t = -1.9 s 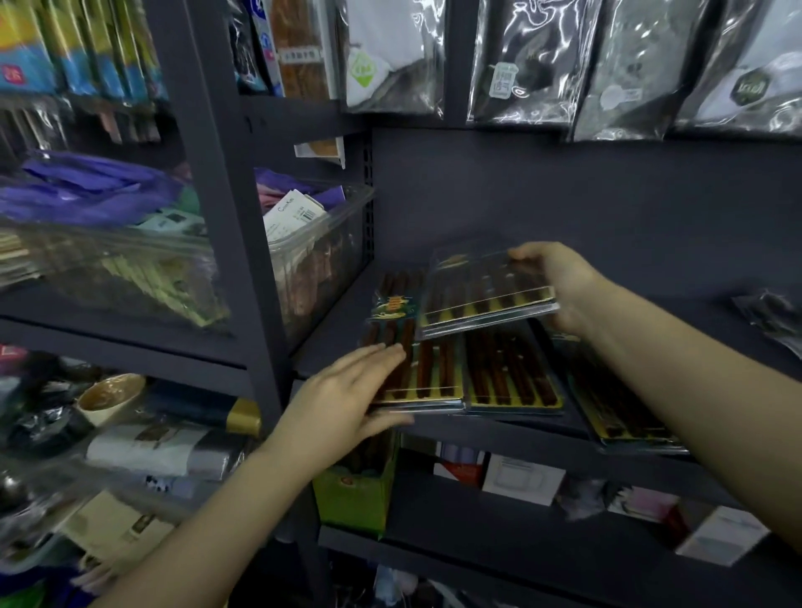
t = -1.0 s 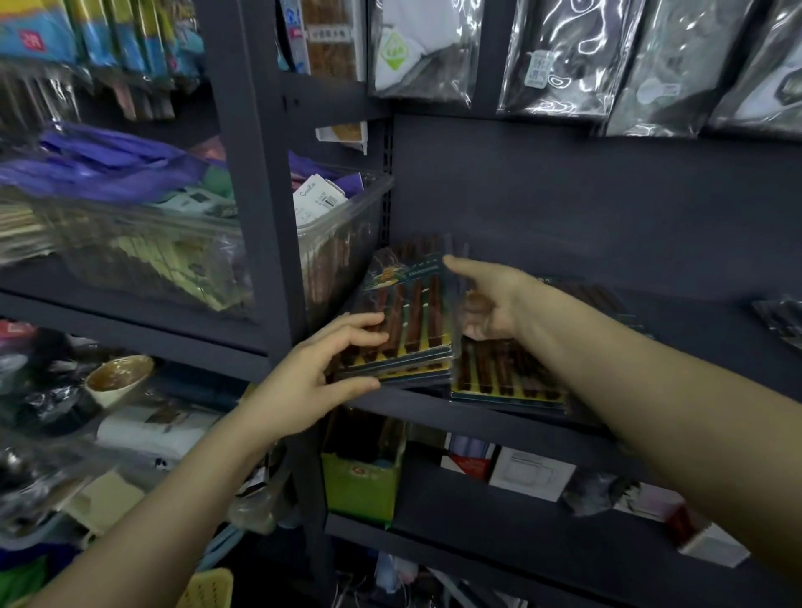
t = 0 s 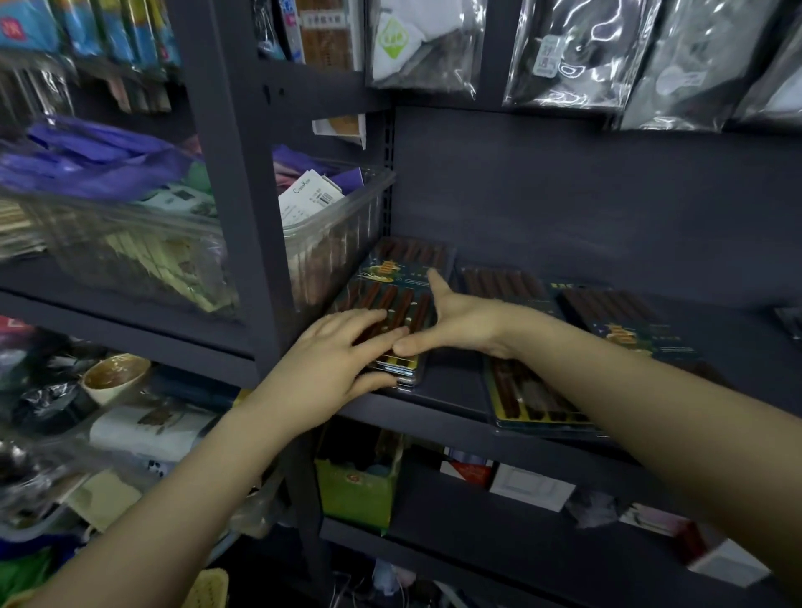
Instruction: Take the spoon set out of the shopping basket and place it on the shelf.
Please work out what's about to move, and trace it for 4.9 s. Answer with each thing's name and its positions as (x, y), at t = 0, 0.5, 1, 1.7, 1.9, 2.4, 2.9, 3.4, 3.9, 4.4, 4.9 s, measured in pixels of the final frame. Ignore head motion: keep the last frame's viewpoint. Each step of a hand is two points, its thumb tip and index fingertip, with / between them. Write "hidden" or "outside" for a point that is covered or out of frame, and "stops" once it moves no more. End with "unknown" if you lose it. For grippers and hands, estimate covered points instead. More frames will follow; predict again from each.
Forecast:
pack of brown chopsticks: (391, 374) (398, 379) (354, 366) (354, 366) (354, 366) (354, 366) (354, 366) (354, 366) (354, 366) hidden hidden
pack of brown chopsticks: (520, 345) (520, 345) (567, 348) (577, 384) (589, 433) (589, 433) (513, 411) (493, 409) hidden hidden hidden
pack of brown chopsticks: (627, 336) (627, 336) (704, 387) (743, 390) (682, 320) (533, 341) (494, 325) (487, 325) (483, 311) stops
left hand: (400, 377)/(394, 342) (402, 385)/(415, 311) (616, 431)/(604, 380) (586, 471)/(524, 408) (594, 463)/(514, 342) (470, 434)/(456, 345) (456, 406)/(439, 349) (433, 382)/(434, 335) (613, 376)/(605, 342) outside outside
right hand: (386, 348)/(422, 278) (436, 359)/(431, 279) (636, 386)/(628, 334) (769, 450)/(729, 381) (706, 364)/(638, 327) (537, 470)/(524, 337) (512, 363)/(518, 320) (514, 335)/(511, 317) (660, 330)/(655, 320) outside outside

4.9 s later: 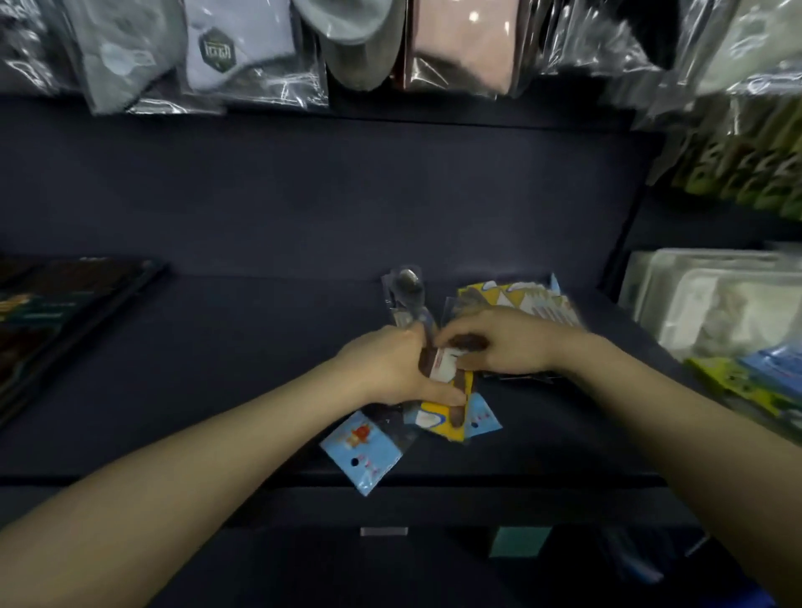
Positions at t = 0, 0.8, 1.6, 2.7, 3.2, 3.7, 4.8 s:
spoon in yellow packet: (445, 389) (307, 309) (244, 318) (252, 325) (257, 310) stops
spoons in blue-tagged sleeves: (407, 364) (433, 360) (263, 245) (268, 350) (371, 228) (475, 284) (659, 358)
left hand: (468, 395)/(431, 350) (319, 279)/(307, 296) (252, 327)/(261, 290) (245, 319)/(264, 304) (365, 335)/(365, 290) (406, 296)/(413, 312) (662, 345)/(648, 358)
right hand: (451, 358)/(430, 344) (400, 281)/(421, 286) (270, 173)/(269, 167) (287, 338)/(279, 340) (413, 230)/(380, 208) (468, 325)/(449, 270) (628, 315)/(630, 320)

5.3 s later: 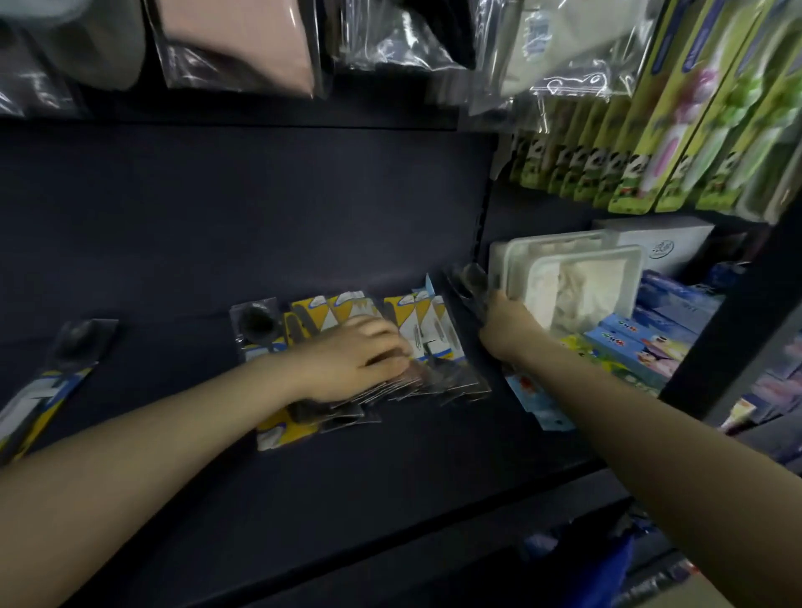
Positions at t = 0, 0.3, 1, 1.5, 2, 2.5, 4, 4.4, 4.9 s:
spoon in yellow packet: (50, 389) (50, 389) (50, 389) (50, 389) (60, 406) (100, 383) (20, 393) (7, 398) outside
spoons in blue-tagged sleeves: (508, 351) (495, 333) stops
pile of yellow spoon packets: (370, 357) (318, 375) (312, 380) (284, 385) (288, 396) (211, 376) stops
spoon in blue-tagged sleeve: (441, 320) (430, 326) (447, 333) (466, 301) stops
spoon in yellow packet: (266, 361) (266, 361) (266, 361) (266, 361) (266, 361) (260, 392) (53, 393) outside outside
spoon in yellow packet: hidden hidden hidden hidden (252, 390) (281, 376) (156, 379) (97, 394) (107, 389)
left hand: (413, 362)/(414, 352) (363, 382)/(379, 369) (390, 386)/(393, 370) (261, 446)/(284, 344) (46, 528)/(111, 393) (100, 430)/(90, 370) (48, 452)/(80, 388) (61, 482)/(81, 390) (41, 483)/(69, 396)
right hand: (488, 327)/(496, 304) (418, 362)/(448, 351) (447, 351)/(445, 319) (281, 354)/(271, 339) (237, 440)/(221, 413) (249, 289)/(248, 286) (151, 297)/(139, 298) (67, 452)/(83, 364) (73, 440)/(98, 361)

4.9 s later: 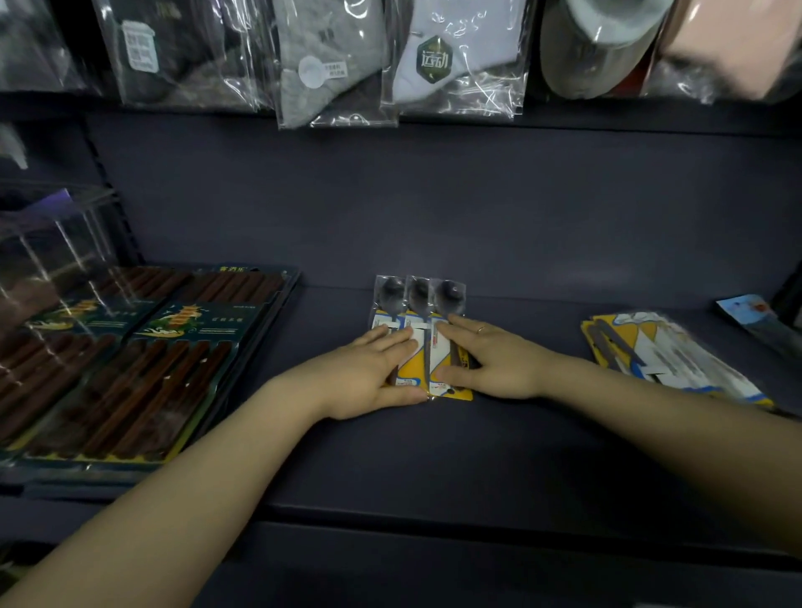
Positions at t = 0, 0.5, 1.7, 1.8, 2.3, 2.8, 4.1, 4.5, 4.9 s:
pile of yellow spoon packets: (664, 364) (701, 390) (726, 402) (726, 402) (696, 390) (697, 381) (697, 381) (708, 390) outside
spoon in yellow packet: (416, 338) (440, 322) stops
spoon in yellow packet: (450, 338) (469, 318) stops
spoon in yellow packet: hidden (619, 372) (625, 317) (603, 286) (496, 348) (481, 353) (475, 339) (514, 312) (514, 312)
spoon in yellow packet: hidden hidden hidden hidden (652, 362) (602, 307) (511, 341) (527, 297) (527, 297)
left hand: (424, 396)/(422, 337) (533, 364)/(537, 322) (577, 251)/(578, 202) (572, 279)/(580, 271) (488, 348)/(483, 341) (482, 365)/(472, 348) (491, 402)/(479, 339) (550, 356)/(543, 323) (686, 347)/(703, 279)
right hand: (432, 371)/(433, 315) (617, 348)/(622, 327) (582, 264)/(596, 267) (594, 228)/(599, 234) (643, 395)/(663, 366) (664, 267)/(617, 258) (499, 375)/(495, 321) (638, 406)/(670, 369) (733, 326)/(723, 324)

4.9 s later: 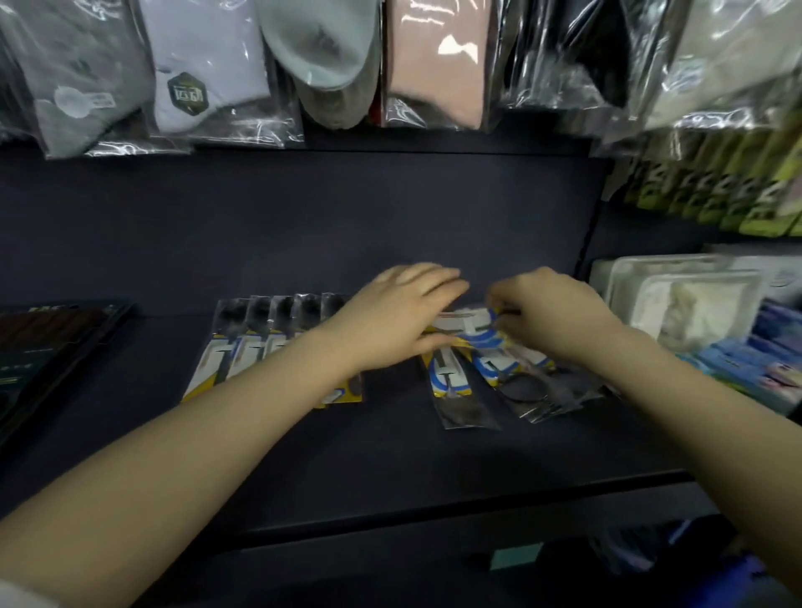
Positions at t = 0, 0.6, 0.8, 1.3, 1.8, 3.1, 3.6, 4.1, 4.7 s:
spoon in yellow packet: (305, 323) (305, 323) (305, 323) (305, 323) (305, 323) (307, 347) (307, 354) (306, 349) (311, 329)
spoon in yellow packet: (338, 364) (338, 364) (338, 364) (338, 364) (338, 364) (344, 349) (339, 351) (326, 351) (336, 351)
spoon in yellow packet: (464, 326) (381, 346) (354, 348) (350, 344) (360, 347) (376, 330) (376, 330) (376, 330) (372, 344)
spoon in yellow packet: (482, 330) (427, 341) (412, 333) (394, 340) (397, 336) (409, 330) (409, 330) (409, 330) (386, 334)
left hand: (457, 334)/(469, 275) (406, 314)/(409, 318) (357, 312)/(356, 326) (358, 326)/(354, 321) (371, 384)/(374, 327) (335, 390)/(343, 323) (321, 398)/(321, 327) (321, 385)/(318, 322) (360, 403)/(366, 336)
right hand: (497, 311)/(492, 310) (440, 292)/(436, 305) (426, 306)/(432, 308) (410, 315)/(412, 326) (413, 320)/(410, 325) (343, 394)/(341, 333) (326, 408)/(334, 340) (323, 391)/(327, 345) (363, 374)/(378, 325)

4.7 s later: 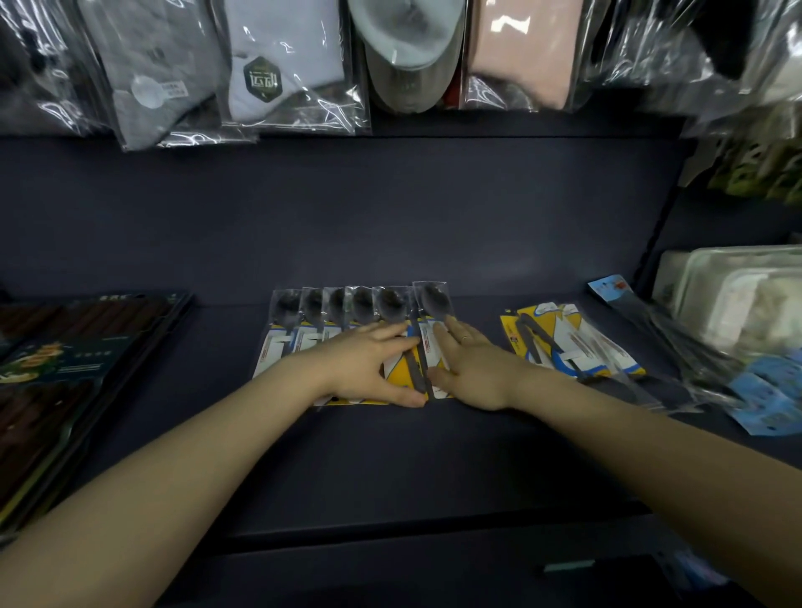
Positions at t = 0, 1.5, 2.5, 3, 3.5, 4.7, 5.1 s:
spoon in yellow packet: (397, 345) (399, 357) (388, 318) stops
spoon in yellow packet: (435, 338) (465, 394) (419, 347) (422, 341) (421, 343) (438, 368) (438, 368)
spoon in yellow packet: (449, 328) (486, 405) (453, 343) (470, 339) (453, 343) (474, 371) hidden
pair of yellow spoon packets: hidden hidden hidden hidden hidden (532, 298) (487, 324)
left hand: (421, 399)/(422, 330) (418, 418)/(414, 382) (424, 396)/(427, 344) (441, 395)/(435, 344) (438, 396)/(431, 336) (531, 296)/(511, 293) (479, 303)/(471, 312)
right hand: (423, 369)/(435, 319) (516, 426)/(483, 374) (446, 353)/(460, 336) (447, 338)/(459, 329) (454, 309)/(462, 323) (606, 242)/(637, 219) (498, 311)/(497, 325)

